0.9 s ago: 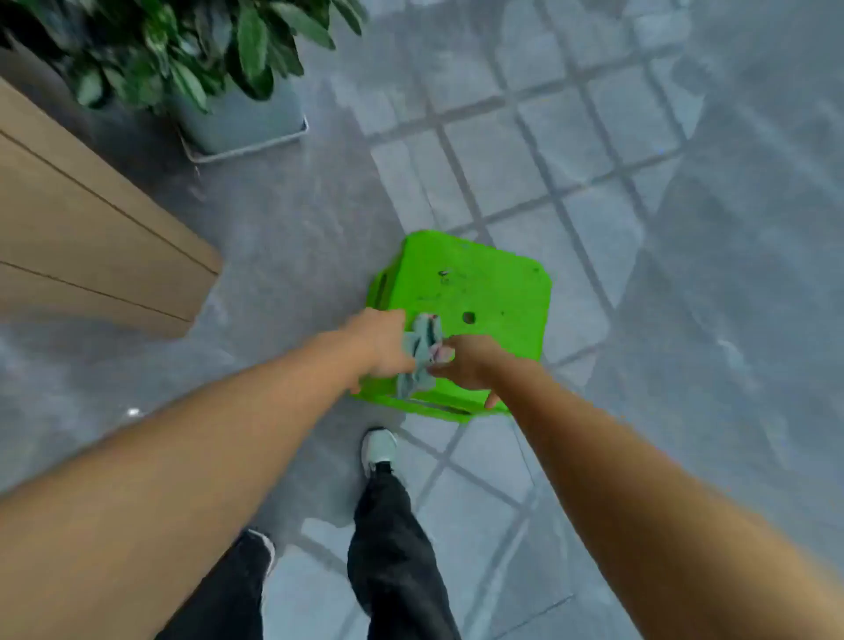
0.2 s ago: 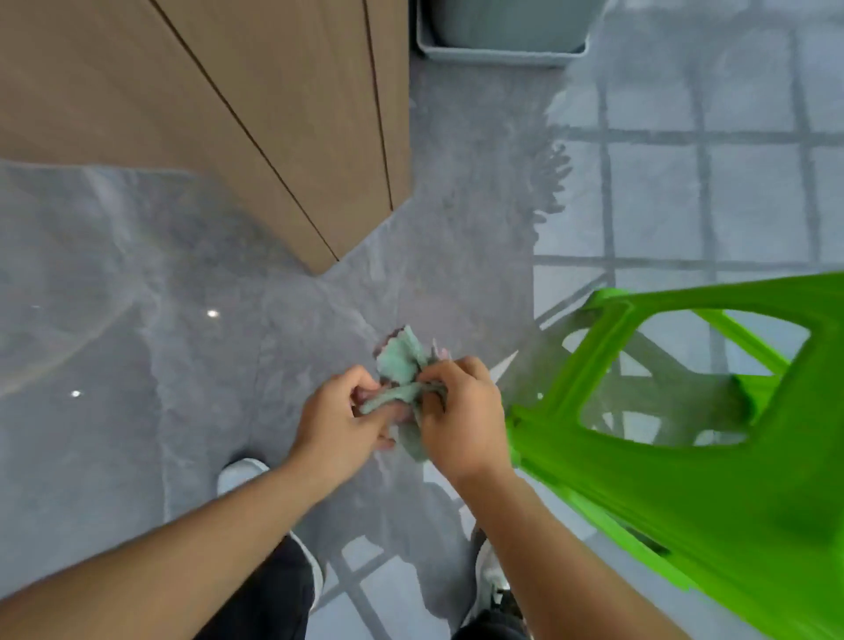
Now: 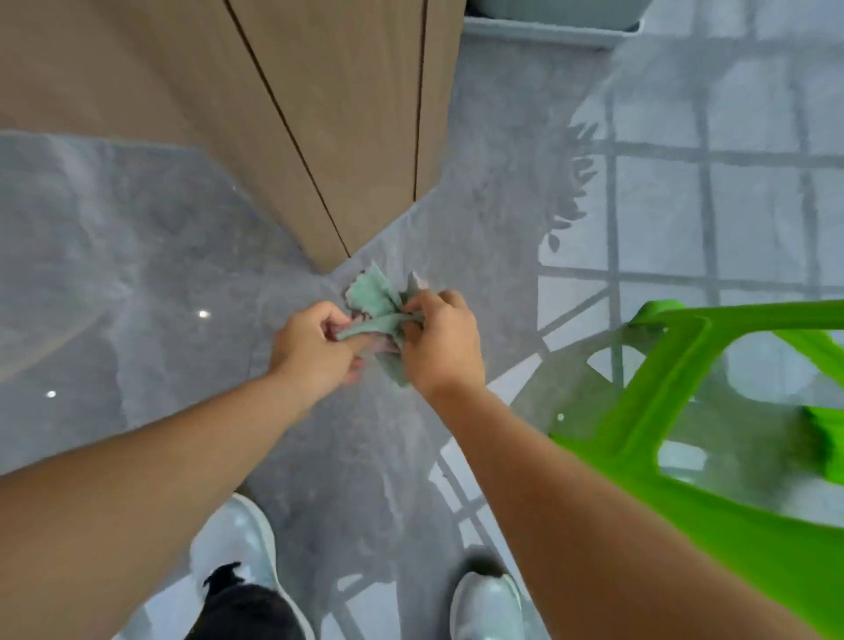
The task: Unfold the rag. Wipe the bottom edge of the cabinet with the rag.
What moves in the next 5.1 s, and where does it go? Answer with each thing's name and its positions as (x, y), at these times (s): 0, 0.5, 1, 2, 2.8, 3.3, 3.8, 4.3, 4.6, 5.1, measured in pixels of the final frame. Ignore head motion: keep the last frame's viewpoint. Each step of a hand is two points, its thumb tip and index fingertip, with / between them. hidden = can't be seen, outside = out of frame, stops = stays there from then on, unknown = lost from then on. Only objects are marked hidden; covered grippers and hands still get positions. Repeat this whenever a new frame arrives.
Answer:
pink and green rag: (382, 317) (380, 247) (404, 225) (323, 300) (222, 217) (258, 255) (226, 183) (423, 229) (474, 198) (449, 139)
left hand: (377, 333)/(353, 334) (332, 338)/(300, 311) (315, 333)/(273, 305) (318, 336)/(274, 307) (232, 351)/(194, 334) (230, 354)/(194, 336) (228, 352)/(186, 333) (344, 333)/(325, 314) (442, 266)/(409, 230) (449, 274)/(409, 244)
right hand: (417, 326)/(410, 309) (359, 270)/(405, 213) (391, 237)/(437, 192) (318, 318)/(346, 270) (202, 276)/(204, 220) (236, 329)/(239, 275) (159, 239)/(155, 179) (398, 266)/(385, 225) (455, 225)/(457, 192) (423, 130)/(410, 138)

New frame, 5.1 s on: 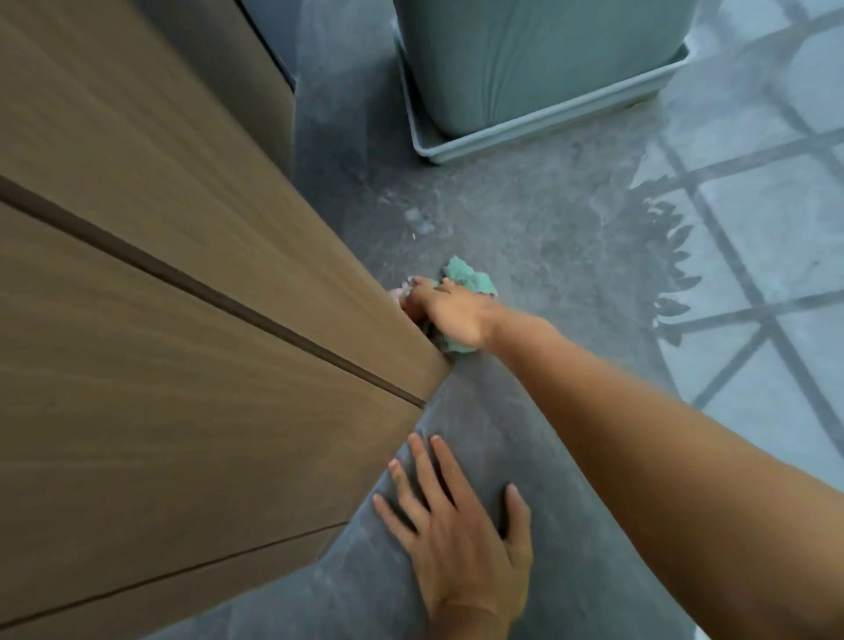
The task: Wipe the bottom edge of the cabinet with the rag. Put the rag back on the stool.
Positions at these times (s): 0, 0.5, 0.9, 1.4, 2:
pink and green rag: (455, 293) (482, 339) (494, 478) outside hidden
left hand: (515, 500)/(441, 455) (507, 487)/(435, 442) (518, 513)/(460, 445) outside unknown
right hand: (412, 298)/(403, 308) (455, 326)/(450, 347) (491, 457)/(475, 442) outside unknown

